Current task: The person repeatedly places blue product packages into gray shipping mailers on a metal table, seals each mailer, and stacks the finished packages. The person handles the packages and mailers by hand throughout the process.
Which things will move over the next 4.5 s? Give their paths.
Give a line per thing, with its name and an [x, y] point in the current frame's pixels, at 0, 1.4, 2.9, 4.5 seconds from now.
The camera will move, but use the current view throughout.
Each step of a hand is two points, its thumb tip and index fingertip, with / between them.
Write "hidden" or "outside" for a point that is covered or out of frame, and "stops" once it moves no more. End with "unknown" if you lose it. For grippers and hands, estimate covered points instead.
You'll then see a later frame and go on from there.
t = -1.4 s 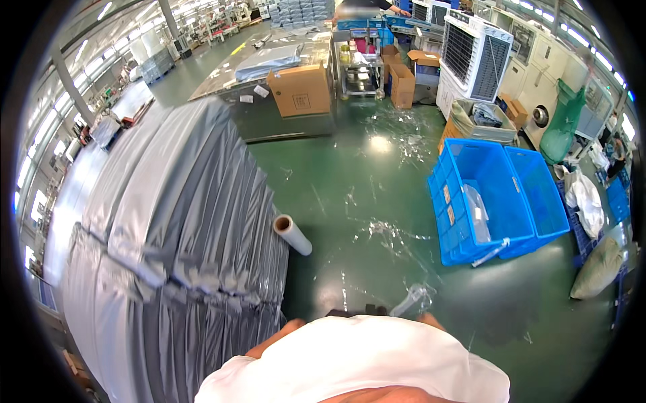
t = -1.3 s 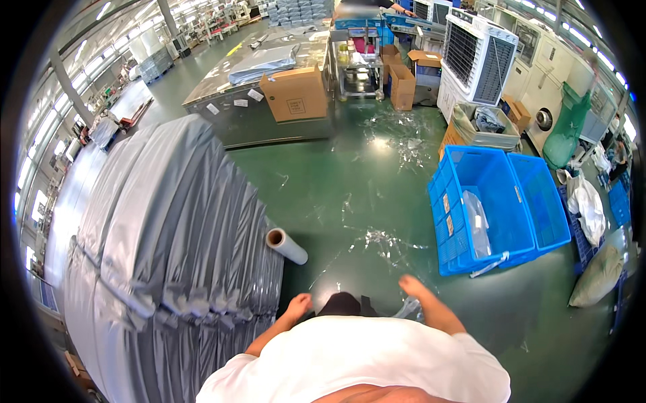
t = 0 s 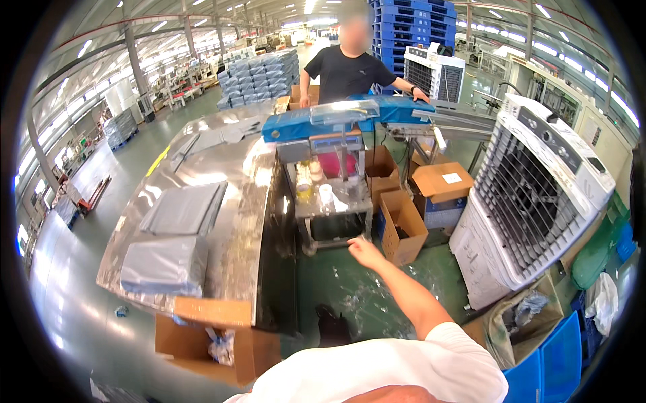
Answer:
blue product package: [301, 124] [214, 109] [209, 96] [227, 98]
left hand: [316, 348]/[316, 345] [230, 195]/[227, 192] [198, 116]/[191, 114] [221, 157]/[214, 169]
right hand: [350, 249]/[350, 243] [234, 155]/[236, 155] [223, 99]/[221, 99] [251, 151]/[246, 161]

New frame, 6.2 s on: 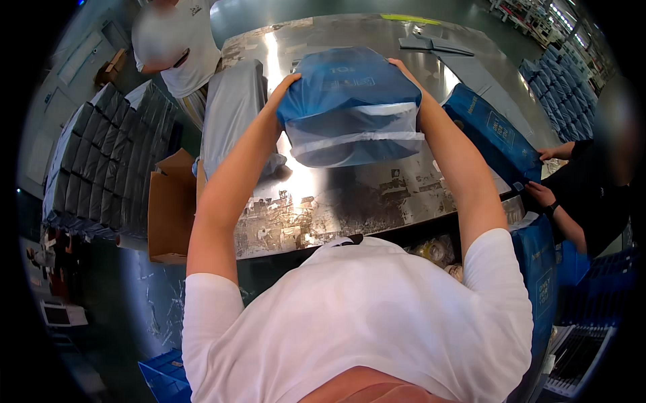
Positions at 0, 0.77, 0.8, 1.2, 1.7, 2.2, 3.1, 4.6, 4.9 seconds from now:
blue product package: [349, 106] [362, 166] [364, 166] [363, 166] [391, 164] [391, 165] [367, 127] [354, 195] [358, 202]
gray shipping mailer: [357, 71] [357, 71] [357, 71] [357, 71] [357, 71] [357, 71] [308, 92] [331, 88] [339, 95]
left hand: [298, 74]/[312, 83] [331, 184]/[318, 169] [334, 183]/[324, 167] [324, 173]/[330, 175] [346, 148]/[342, 134] [364, 143]/[368, 132] [345, 175]/[348, 161] [313, 136]/[312, 133] [309, 152]/[310, 153]
right hand: [388, 58]/[371, 66] [531, 77]/[544, 77] [563, 69]/[576, 73] [408, 158]/[405, 167] [426, 183]/[412, 182] [425, 171]/[414, 171] [422, 143]/[403, 137] [392, 132]/[389, 125] [389, 143]/[390, 148]

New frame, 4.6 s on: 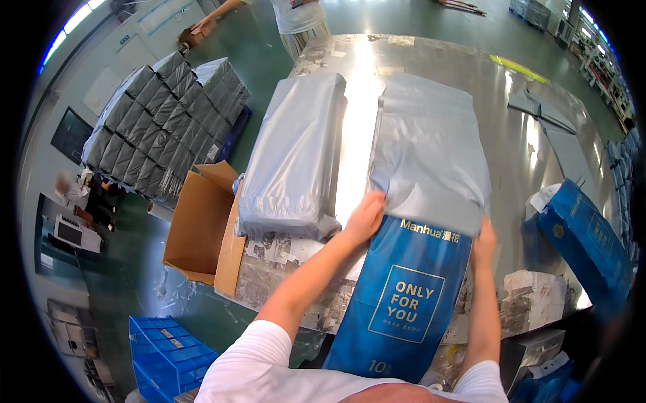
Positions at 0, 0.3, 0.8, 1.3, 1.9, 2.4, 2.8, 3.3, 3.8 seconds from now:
blue product package: [404, 297] [407, 292] [401, 294] [410, 269] [410, 276] [410, 273] [410, 283] [398, 291] hidden
gray shipping mailer: [429, 161] [433, 163] [427, 184] [428, 177] [432, 180] [430, 177] [430, 176] [428, 193] [425, 232]
left hand: [384, 208]/[384, 205] [374, 217]/[374, 217] [366, 259]/[365, 258] [140, 128]/[121, 122] [186, 128]/[166, 113] [354, 258]/[352, 225] [368, 258]/[369, 249] [354, 263]/[354, 260] [351, 319]/[356, 311]
right hand: [478, 227]/[478, 216] [469, 232]/[467, 236] [448, 277]/[451, 270] [450, 279]/[452, 276] [449, 284]/[452, 284] [451, 276]/[452, 279] [452, 278]/[454, 277] [445, 287]/[447, 289] [420, 341]/[418, 333]

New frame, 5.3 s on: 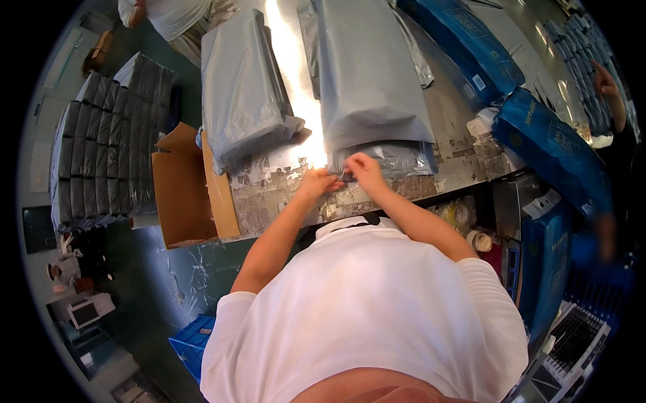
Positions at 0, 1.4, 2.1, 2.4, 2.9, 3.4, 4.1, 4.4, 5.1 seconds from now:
gray shipping mailer: [371, 81] [373, 82] [368, 74] [360, 65] [223, 81] [229, 49] [224, 47] stops
blue product package: [553, 149] [553, 149] [553, 149] [553, 149] [553, 149] [553, 149] [462, 6] [448, 20] [432, 2]
left hand: [336, 176]/[338, 177] [290, 147]/[303, 154] [320, 118]/[320, 115] [330, 96]/[320, 87] [193, 132]/[203, 129] [186, 98]/[207, 96] [392, 75]/[389, 79] [427, 35]/[430, 42] outside
right hand: [348, 163]/[348, 164] [441, 135]/[443, 151] [424, 104]/[421, 103] [415, 106]/[408, 96] [256, 96]/[266, 81] [252, 59]/[268, 53] [491, 45]/[505, 40] [489, 77]/[496, 63] outside

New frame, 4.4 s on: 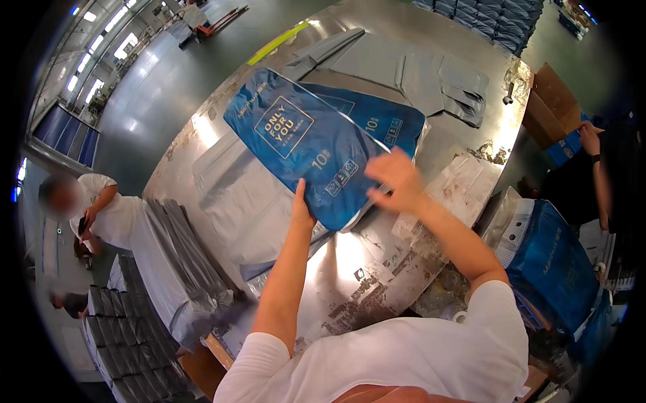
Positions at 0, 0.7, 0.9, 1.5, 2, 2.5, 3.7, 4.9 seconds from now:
blue product package: [303, 146] [237, 229] [233, 256] [244, 269] [303, 263] [326, 264] [333, 306] hidden
gray shipping mailer: [247, 207] [247, 207] [247, 207] [247, 207] [247, 207] [247, 207] [255, 218] [282, 238]
left hand: [296, 181]/[310, 173] [176, 233]/[195, 225] [171, 259]/[191, 250] [192, 295]/[222, 275] [310, 319]/[290, 307] [309, 338]/[300, 325] [251, 279]/[249, 277] [310, 334]/[308, 331]
right hand: [374, 188]/[375, 157] [258, 166]/[256, 174] [237, 190]/[245, 199] [267, 232]/[263, 229] [340, 256]/[340, 255] [347, 288]/[351, 273] [310, 222]/[303, 215] [390, 279]/[390, 275]

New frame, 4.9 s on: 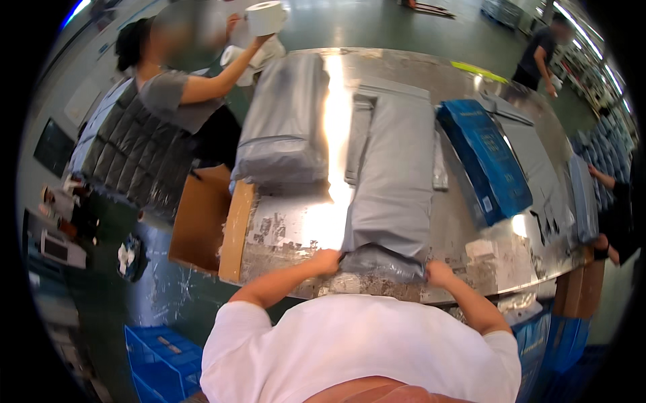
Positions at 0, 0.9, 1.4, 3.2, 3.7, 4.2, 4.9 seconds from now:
gray shipping mailer: [394, 181] [390, 195] [392, 198] [393, 191] [334, 95] [291, 93] [291, 93]
blue product package: [530, 338] [530, 338] [530, 338] [530, 338] [530, 338] [530, 338] [517, 247]
left hand: [337, 264]/[335, 261] [336, 270]/[336, 271] [327, 277]/[330, 280] [364, 222]/[355, 207] [288, 159]/[286, 143] [243, 110]/[232, 102] [469, 259]/[457, 270]
right hand: [428, 277]/[429, 275] [374, 270]/[378, 266] [407, 341]/[407, 340] [425, 232]/[417, 231] [379, 162]/[384, 147] [341, 169]/[338, 162] [537, 253]/[543, 266]

